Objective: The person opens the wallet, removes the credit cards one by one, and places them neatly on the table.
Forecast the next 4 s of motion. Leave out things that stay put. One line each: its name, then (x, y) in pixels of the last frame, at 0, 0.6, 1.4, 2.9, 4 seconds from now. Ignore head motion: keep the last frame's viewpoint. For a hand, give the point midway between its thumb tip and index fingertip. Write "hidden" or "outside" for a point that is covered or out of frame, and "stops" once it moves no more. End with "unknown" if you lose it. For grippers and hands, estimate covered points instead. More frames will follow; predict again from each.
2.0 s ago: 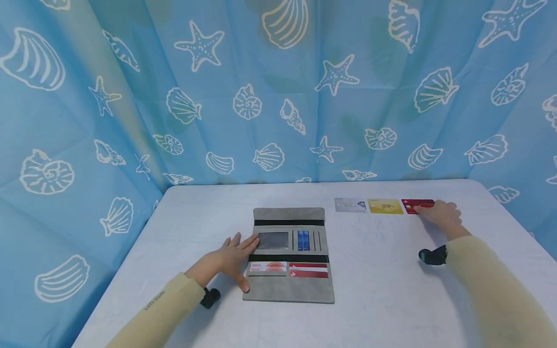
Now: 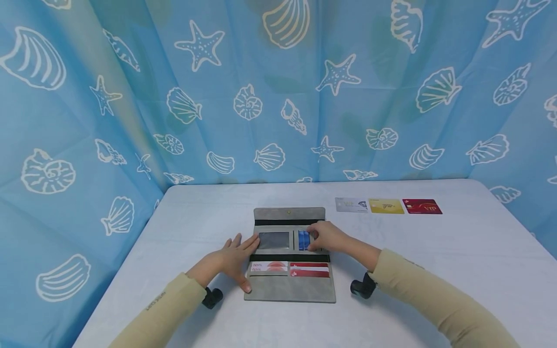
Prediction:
blue VIP card: (307, 241) (307, 240) (310, 238) (351, 229) (357, 223)
right hand: (309, 237) (309, 233) (313, 231) (363, 221) (368, 217)

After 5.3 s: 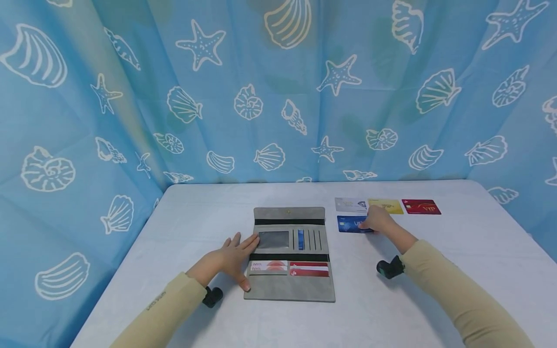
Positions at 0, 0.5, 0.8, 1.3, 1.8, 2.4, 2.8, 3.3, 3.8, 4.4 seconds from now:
right hand: (365, 219) (364, 219) (368, 218) (369, 216) (348, 217) (317, 224) (306, 233) (304, 235) (303, 233) (315, 231)

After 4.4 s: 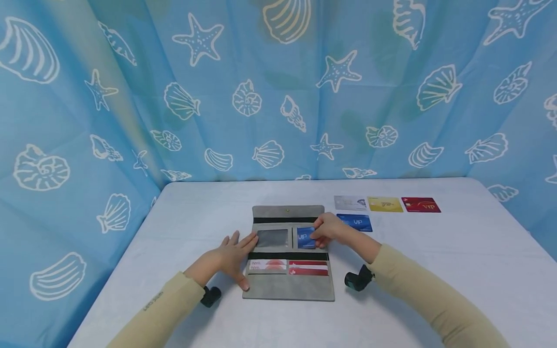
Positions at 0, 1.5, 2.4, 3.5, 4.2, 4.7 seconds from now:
blue VIP card: (307, 238) (335, 231) (371, 213) (391, 218) stops
right hand: (314, 230) (349, 223) (385, 204) (405, 211) (405, 215) (402, 216)

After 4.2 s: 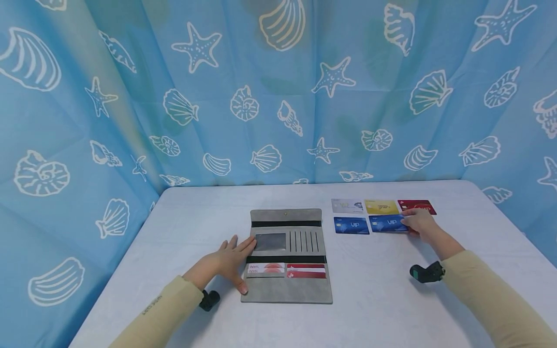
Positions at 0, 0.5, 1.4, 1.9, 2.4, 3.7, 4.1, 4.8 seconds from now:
right hand: (401, 216) (399, 218) (396, 223) (396, 223) (396, 222) (369, 225) (349, 243) (327, 267)

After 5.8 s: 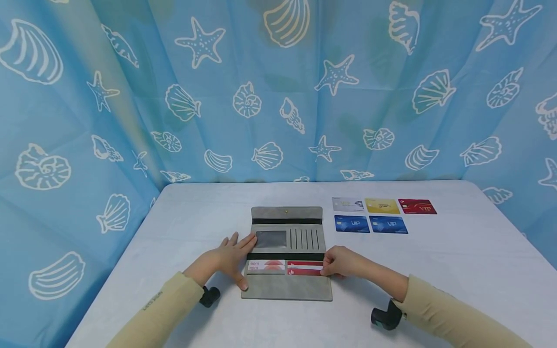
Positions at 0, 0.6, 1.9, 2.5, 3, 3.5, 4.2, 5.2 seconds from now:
red VIP card: (306, 272) (307, 269) (308, 262) (310, 253) (322, 237) (338, 222) (363, 213) (410, 208)
right hand: (325, 268) (326, 265) (325, 255) (326, 244) (339, 225) (356, 211) (382, 207) (428, 201)

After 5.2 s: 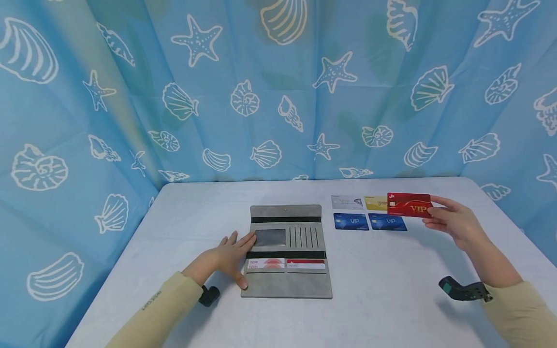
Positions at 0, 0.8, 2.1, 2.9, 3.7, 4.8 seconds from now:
red VIP card: (409, 205) (430, 211) (425, 222) (423, 222) (423, 222) (416, 223)
right hand: (427, 199) (446, 207) (440, 222) (437, 223) (440, 225) (401, 224)

